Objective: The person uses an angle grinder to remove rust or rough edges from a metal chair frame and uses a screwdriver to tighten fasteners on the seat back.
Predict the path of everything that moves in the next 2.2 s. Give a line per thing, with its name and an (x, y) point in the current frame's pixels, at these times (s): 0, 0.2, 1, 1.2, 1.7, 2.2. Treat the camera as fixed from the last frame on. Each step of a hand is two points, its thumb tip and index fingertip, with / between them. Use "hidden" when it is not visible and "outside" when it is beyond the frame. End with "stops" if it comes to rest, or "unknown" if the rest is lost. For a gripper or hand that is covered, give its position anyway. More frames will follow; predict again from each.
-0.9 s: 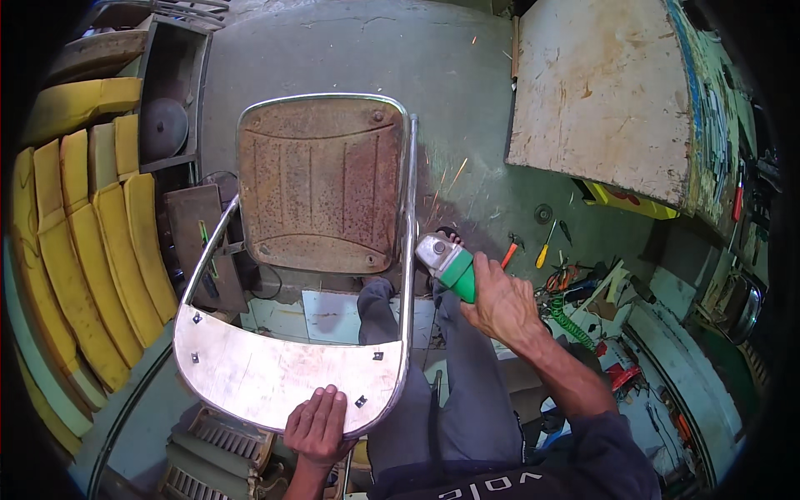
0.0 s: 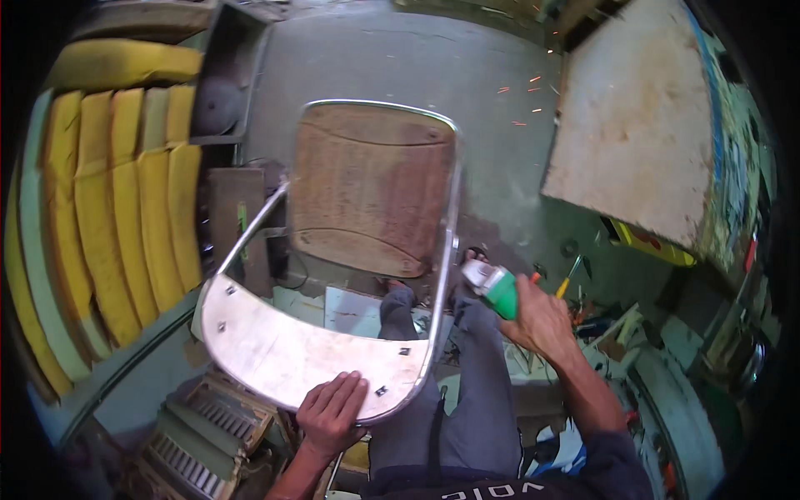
metal chair with rusty seat and pale wooden backrest: (350, 256) (340, 264) (299, 276) (283, 284) (302, 288) (399, 204)
green angle grinder: (498, 289) (522, 296) (522, 355) (489, 361) (542, 430) (549, 435)
left hand: (374, 413)/(364, 387) (334, 416)/(325, 385) (270, 353)/(276, 327) (245, 336)/(250, 314) (272, 361)/(273, 343) (394, 322)/(380, 295)
right hand: (508, 318)/(523, 287) (521, 327)/(544, 299) (491, 398)/(540, 370) (458, 402)/(512, 371) (512, 448)/(554, 427) (531, 441)/(553, 430)

